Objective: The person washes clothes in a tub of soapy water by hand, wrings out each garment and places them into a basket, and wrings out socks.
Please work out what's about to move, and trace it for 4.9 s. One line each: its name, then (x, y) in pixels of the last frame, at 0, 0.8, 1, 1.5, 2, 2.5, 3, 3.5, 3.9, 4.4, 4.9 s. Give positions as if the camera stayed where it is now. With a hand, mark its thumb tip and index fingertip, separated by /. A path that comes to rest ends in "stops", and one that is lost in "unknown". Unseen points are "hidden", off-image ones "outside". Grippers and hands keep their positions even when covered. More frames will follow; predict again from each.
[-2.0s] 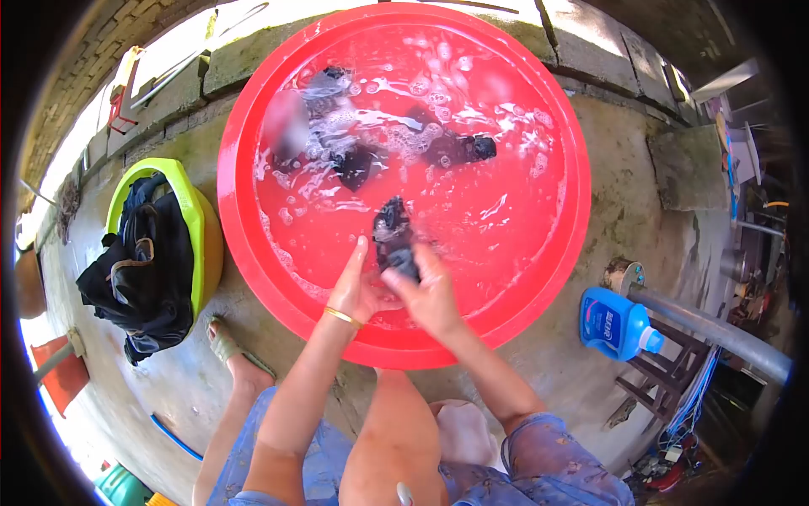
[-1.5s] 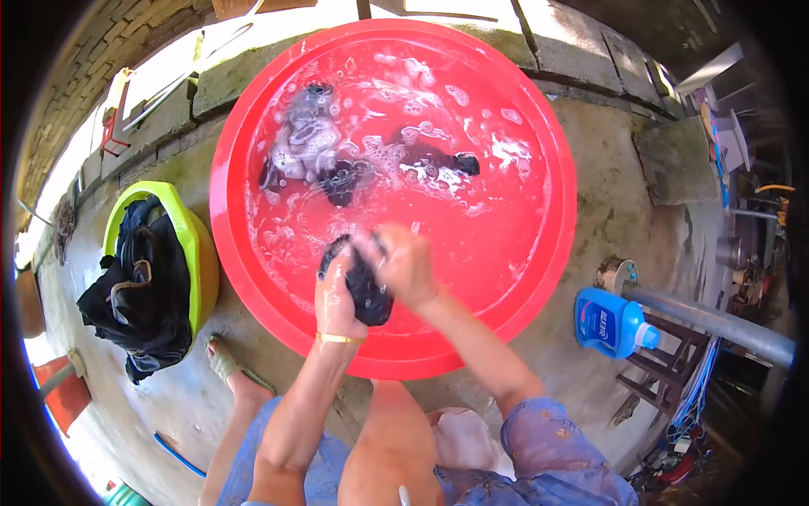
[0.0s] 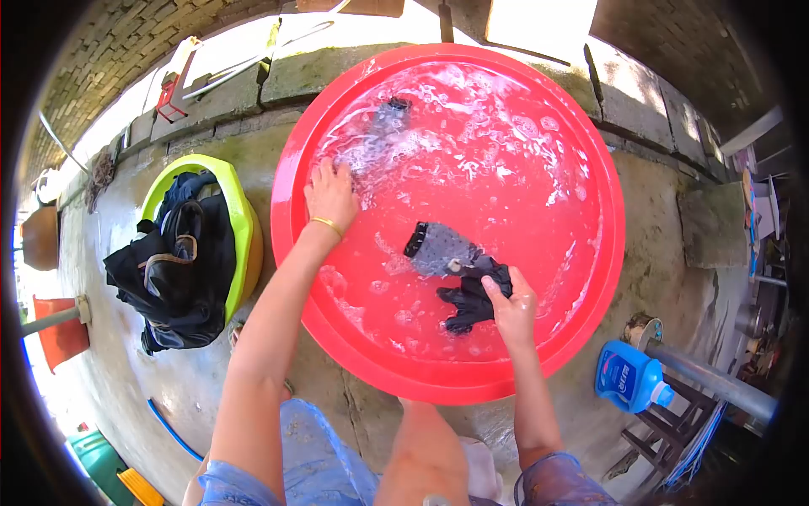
bunch of black and grey socks: (463, 278) (450, 273) (475, 266) (481, 216) (444, 233) (419, 294) (420, 265) (415, 272) (471, 333) (562, 475) outside
left hand: (359, 191)/(350, 178) (399, 269)/(398, 257) (409, 292)/(409, 281) (407, 303)/(409, 293) (398, 292)/(402, 286) (383, 243)/(422, 247) (405, 254)/(406, 244) (367, 308)/(344, 271) outside (503, 437)/(541, 389) (533, 466)/(546, 437)
right hand: (482, 280)/(491, 275) (492, 259)/(499, 259) (502, 247)/(508, 246) (518, 212)/(530, 200) (466, 254)/(473, 247) (408, 354)/(423, 333) (461, 225)/(465, 236) (458, 276)/(464, 269) (492, 320)/(497, 312) outside outside

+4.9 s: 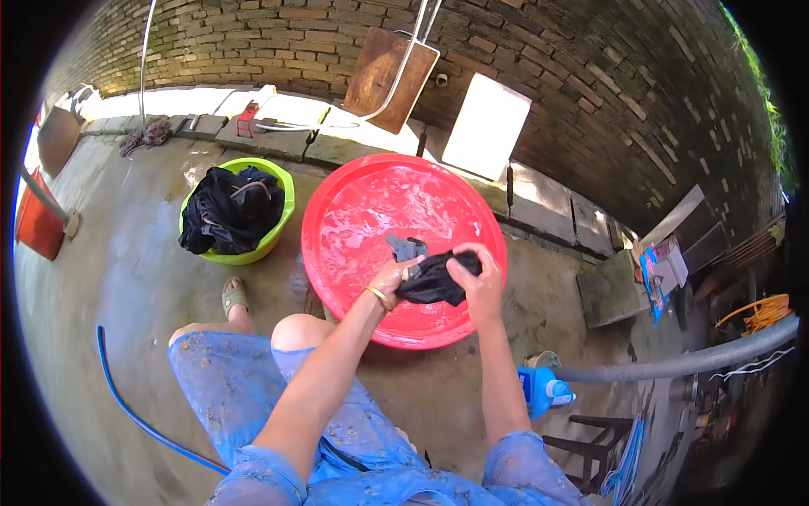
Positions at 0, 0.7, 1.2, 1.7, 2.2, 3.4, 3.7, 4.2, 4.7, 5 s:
bunch of black and grey socks: (434, 275) (428, 264) (430, 284) (434, 275) (461, 312) (421, 275) (328, 264) (239, 202) (243, 206) (248, 203)
left hand: (419, 256)/(425, 259) (424, 258)/(440, 260) (439, 297)/(422, 276) (434, 291)/(396, 245) (464, 320)/(480, 297) (425, 283)/(408, 253) (324, 246)/(313, 234) (249, 220)/(242, 188) (238, 219)/(247, 193) (253, 224)/(255, 199)
right hand: (445, 266)/(453, 258) (467, 240)/(437, 229) (416, 263)/(417, 256) (447, 255)/(452, 251) (450, 263)/(438, 270) (437, 258)/(420, 258) (426, 312)/(415, 316) (417, 330)/(413, 331) (428, 361)/(424, 363) (439, 374)/(437, 376)

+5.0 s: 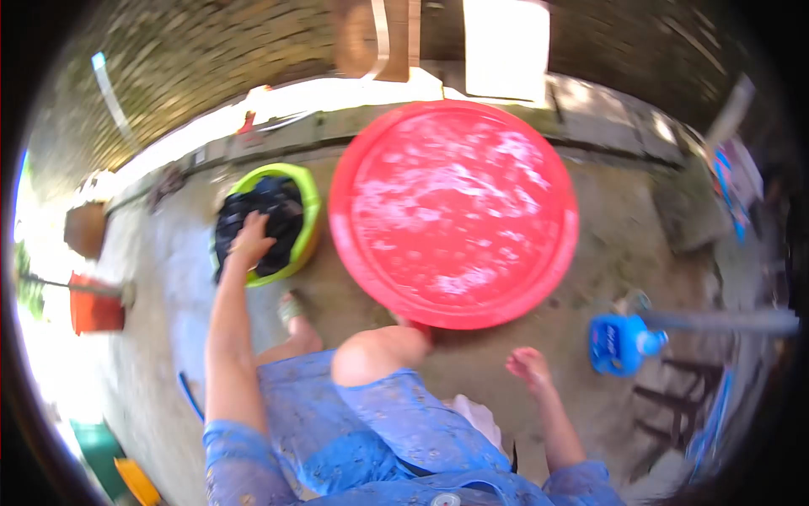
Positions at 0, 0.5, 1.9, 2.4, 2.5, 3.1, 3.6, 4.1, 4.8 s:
bunch of black and grey socks: (259, 224) hidden (253, 180) (51, 205) hidden hidden hidden hidden hidden
left hand: (271, 243)/(266, 215) (275, 287)/(269, 259) (222, 440)/(225, 435) outside unknown
right hand: (515, 352)/(513, 354) (458, 302)/(456, 303) (251, 163)/(259, 172) (43, 185)/(61, 195) unknown

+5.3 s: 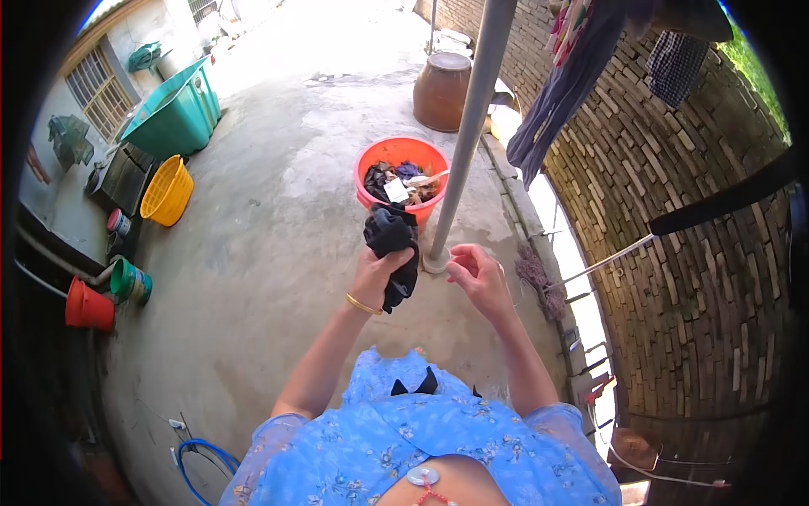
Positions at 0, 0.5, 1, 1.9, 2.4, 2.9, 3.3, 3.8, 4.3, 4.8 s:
bunch of black and grey socks: (393, 249) (427, 218) (401, 202) (425, 230) (416, 226) (408, 221) (378, 280) (409, 225) (403, 230) (410, 241)
left hand: (406, 255)/(405, 239) (416, 181)/(425, 183) (409, 196)/(421, 197) (422, 185)/(450, 189) (401, 167)/(430, 169) (402, 186)/(429, 196) (395, 247)/(410, 253) (427, 209)/(443, 197) (414, 228)/(439, 221) (422, 235)/(441, 223)
right hand: (447, 273)/(455, 254) (470, 231)/(469, 218) (416, 211)/(441, 209) (456, 301)/(450, 301) (424, 298)/(437, 295) (472, 283)/(475, 283) (519, 181)/(533, 181) (456, 231)/(461, 233) (433, 247)/(441, 226) (439, 264)/(449, 261)

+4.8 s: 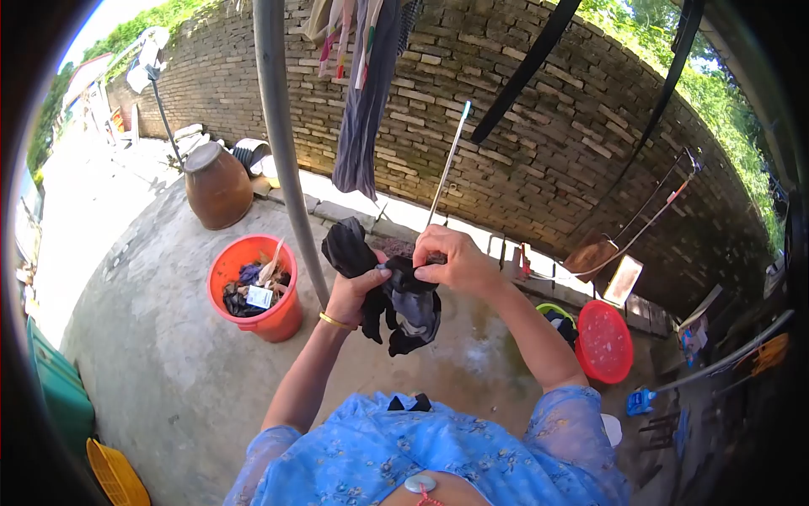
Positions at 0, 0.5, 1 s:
bunch of black and grey socks: (384, 285) (366, 287) (339, 232)
left hand: (389, 273)/(386, 256) (385, 284)/(382, 266) (357, 205)/(356, 192)
right hand: (420, 274)/(423, 267) (389, 274)/(389, 264) (375, 202)/(378, 196)

